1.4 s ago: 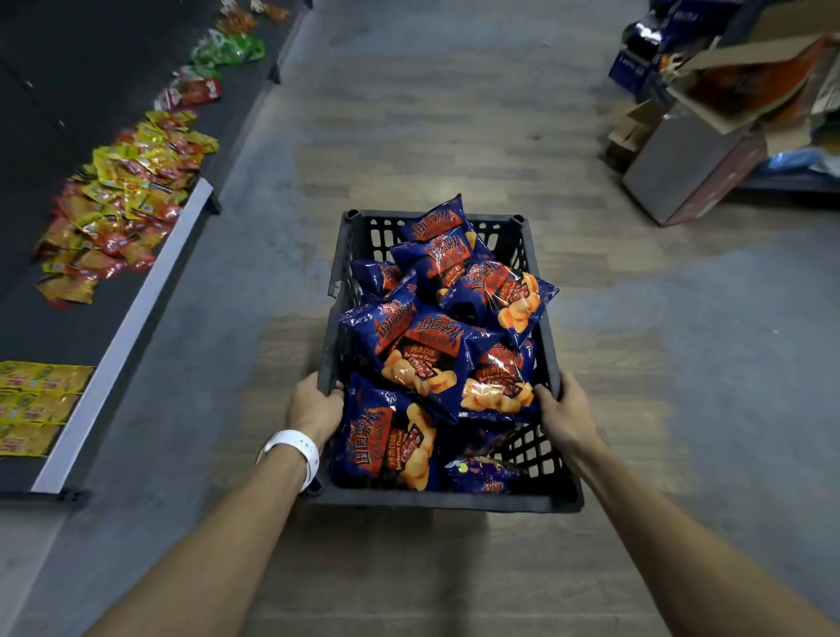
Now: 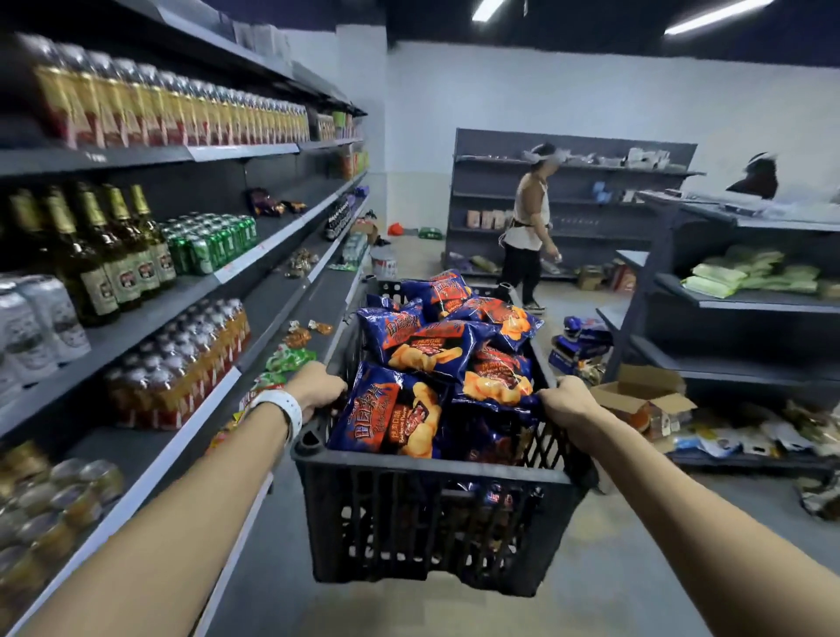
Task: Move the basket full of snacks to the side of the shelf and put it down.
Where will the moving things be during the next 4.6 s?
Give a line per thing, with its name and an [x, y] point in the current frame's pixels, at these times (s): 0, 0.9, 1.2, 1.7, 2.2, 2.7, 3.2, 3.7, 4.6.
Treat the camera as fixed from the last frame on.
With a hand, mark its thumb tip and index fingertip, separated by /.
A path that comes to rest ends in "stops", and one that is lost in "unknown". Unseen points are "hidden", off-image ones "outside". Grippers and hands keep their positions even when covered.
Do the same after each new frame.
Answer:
black plastic basket: [444, 433] [403, 308] [402, 276] [406, 242] [389, 220] [394, 211] [402, 196] [404, 185] [413, 174]
left hand: [339, 392]/[340, 395] [289, 231]/[294, 236] [308, 210]/[313, 214] [341, 202]/[344, 203] [343, 187]/[345, 188] [358, 183]/[360, 187] [371, 174]/[374, 177] [378, 166]/[380, 170] [391, 162]/[391, 164]
right hand: [541, 402]/[538, 404] [515, 230]/[511, 225] [497, 210]/[493, 209] [471, 199]/[471, 199] [441, 188]/[439, 189] [436, 186]/[434, 186] [437, 176]/[435, 176] [433, 169]/[432, 170] [434, 163]/[433, 163]

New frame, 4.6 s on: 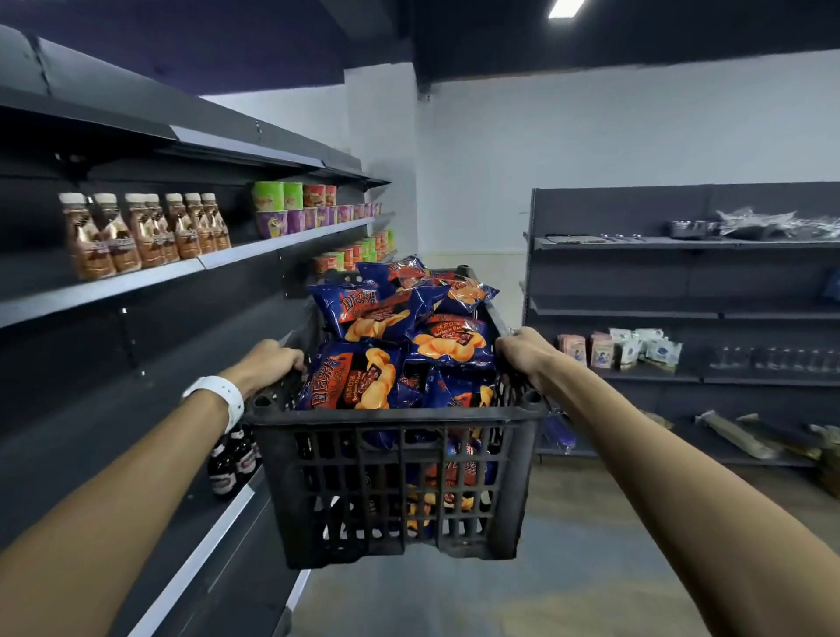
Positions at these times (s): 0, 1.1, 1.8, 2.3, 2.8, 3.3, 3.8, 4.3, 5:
black plastic basket: [400, 420] [418, 289] [405, 291] [404, 299] [407, 323] [406, 346] [403, 369] [395, 380] [392, 382]
left hand: [299, 365]/[302, 373] [369, 269]/[367, 272] [369, 282]/[366, 282] [372, 297]/[370, 299] [376, 328]/[375, 331] [377, 354]/[377, 357] [376, 377]/[377, 379] [367, 389]/[367, 388] [364, 397]/[368, 392]
right hand: [508, 354]/[500, 359] [465, 262]/[461, 264] [440, 278]/[438, 279] [436, 292]/[434, 295] [433, 321]/[434, 324] [432, 347]/[433, 348] [431, 373]/[431, 374] [422, 388]/[421, 387] [418, 389]/[418, 387]

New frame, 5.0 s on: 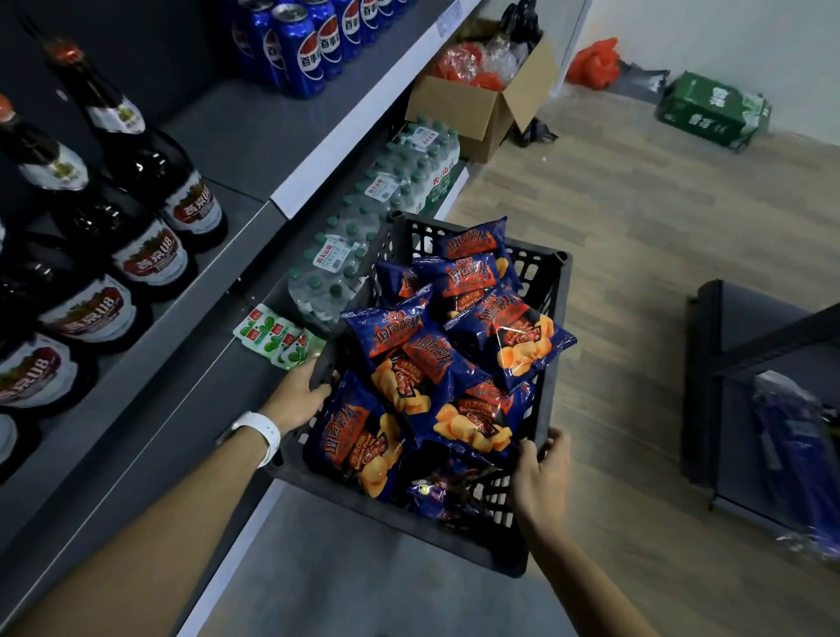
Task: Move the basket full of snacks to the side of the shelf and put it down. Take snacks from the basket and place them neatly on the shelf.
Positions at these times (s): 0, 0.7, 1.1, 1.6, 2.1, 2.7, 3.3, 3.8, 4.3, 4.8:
black plastic basket: [430, 387] [445, 390] [450, 416] [448, 422] [448, 423] [471, 423] stops
blue chip bag: [390, 326] [390, 326] [390, 326] [390, 326] [390, 326] [390, 326] [415, 356] [396, 328] [395, 313] [445, 293]
blue chip bag: [413, 372] [413, 372] [413, 372] [413, 372] [413, 372] [413, 372] [413, 372] [435, 413] [430, 390] [477, 353]
blue chip bag: [513, 334] [513, 334] [513, 334] [513, 334] [513, 334] [513, 334] [513, 334] [513, 334] [513, 334] [535, 358]
left hand: [325, 385]/[340, 376] [341, 378]/[352, 371] [338, 403]/[352, 396] [343, 401]/[345, 390] [343, 395]/[341, 380] [368, 394]/[360, 354] [400, 356]/[392, 341] [378, 316]/[369, 307] [384, 346]/[356, 331] [455, 349]/[391, 327]
right hand: [527, 440]/[528, 430] [546, 443]/[547, 437] [544, 480]/[547, 474] [540, 480]/[545, 481] [541, 470]/[550, 466] [480, 387]/[504, 368] [462, 425]/[493, 392] [485, 427]/[461, 384] [458, 373]/[471, 303] [534, 354]/[558, 323]

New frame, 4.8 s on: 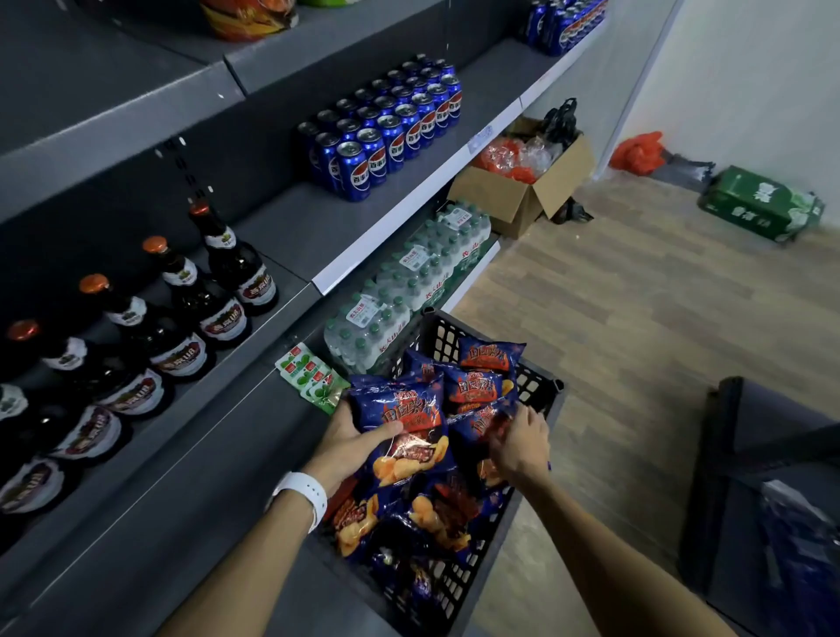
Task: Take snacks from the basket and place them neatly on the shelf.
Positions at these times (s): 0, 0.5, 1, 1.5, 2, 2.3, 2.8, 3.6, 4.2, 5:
blue chip bag: [381, 391] [343, 371] [238, 323] hidden hidden hidden hidden hidden hidden hidden
blue chip bag: [406, 429] [372, 405] [262, 361] hidden hidden hidden hidden hidden hidden hidden
blue chip bag: [488, 433] [465, 386] [310, 361] outside hidden hidden hidden hidden hidden hidden
left hand: [405, 421]/[372, 395] [377, 399]/[326, 373] [260, 362]/[248, 321] outside unknown
right hand: [487, 430]/[515, 407] [458, 387]/[482, 377] [284, 351]/[315, 319] outside unknown

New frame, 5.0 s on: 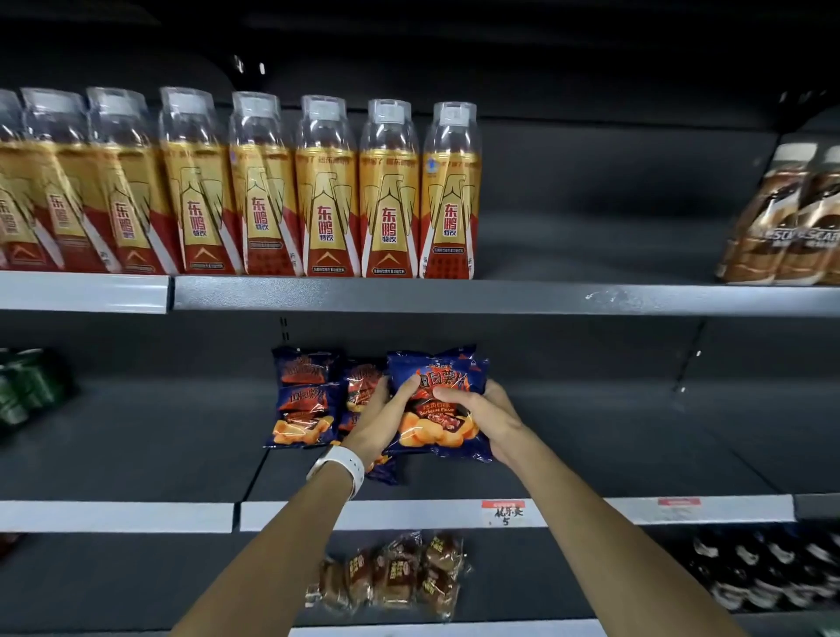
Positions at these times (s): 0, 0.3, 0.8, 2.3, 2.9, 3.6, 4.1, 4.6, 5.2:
blue chip bag: hidden hidden hidden hidden hidden hidden hidden [264, 403] [278, 440]
blue chip bag: [438, 405] [446, 408] [445, 399] [430, 392] [410, 392] [413, 392] [409, 389] [317, 423] [333, 445]
blue chip bag: [364, 449] [364, 449] [361, 429] [366, 393] stops
blue chip bag: [304, 415] [304, 415] [304, 415] [304, 415] [286, 407] [302, 413] [301, 410] [296, 390] [296, 390]
left hand: [416, 372]/[399, 366] [418, 370]/[408, 374] [388, 448]/[332, 427] [388, 414]/[346, 402] [291, 421]/[242, 429] [280, 409]/[273, 416] [268, 405]/[248, 406] [282, 401]/[290, 400] [252, 438]/[256, 447]
right hand: [429, 395]/[443, 378] [440, 397]/[451, 381] [439, 389]/[449, 374] [421, 381]/[438, 368] [398, 378]/[417, 365] [400, 377]/[422, 367] [398, 371]/[421, 356] [304, 410]/[326, 394] [321, 431]/[339, 412]

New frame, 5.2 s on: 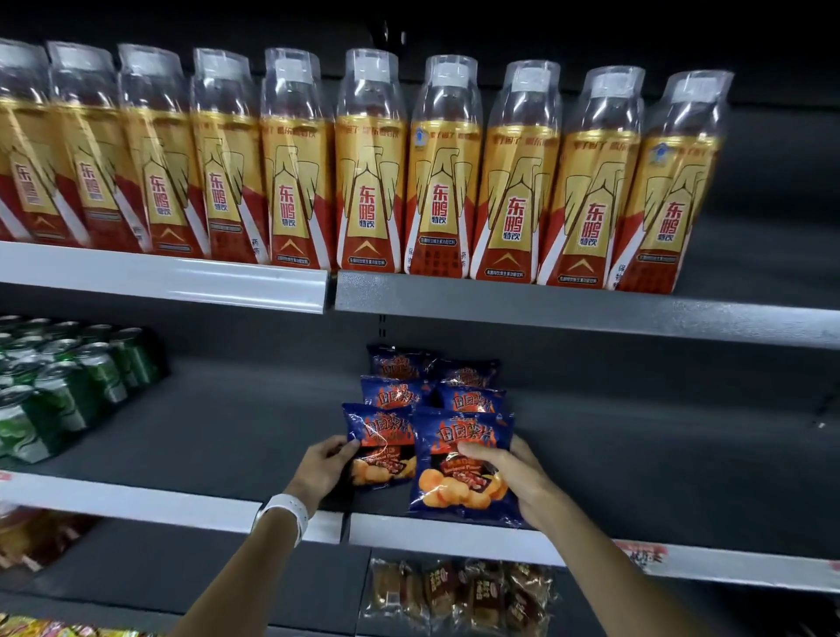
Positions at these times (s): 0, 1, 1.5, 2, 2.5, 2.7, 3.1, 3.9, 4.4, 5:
blue chip bag: hidden [454, 418] [472, 453] [485, 449] [498, 452] stops
blue chip bag: [463, 466] [488, 450] [549, 461] [580, 477] [603, 439] [611, 420] [573, 384] [543, 391] [545, 392] [542, 398]
left hand: [358, 444]/[361, 453] [431, 416]/[433, 413] [470, 433]/[465, 451] [466, 430]/[445, 425] [480, 425]/[462, 415] [527, 446]/[524, 427] [560, 422]/[541, 399] [552, 407]/[507, 404] [567, 404]/[522, 399] [577, 428]/[543, 422]
right hand: [454, 451]/[462, 428] [478, 437]/[487, 414] [538, 444]/[548, 428] [567, 462]/[578, 441] [598, 422]/[609, 414] [609, 402]/[627, 410] [578, 377]/[608, 379] [540, 398]/[563, 408] [559, 395]/[575, 410] [579, 435]/[570, 429]

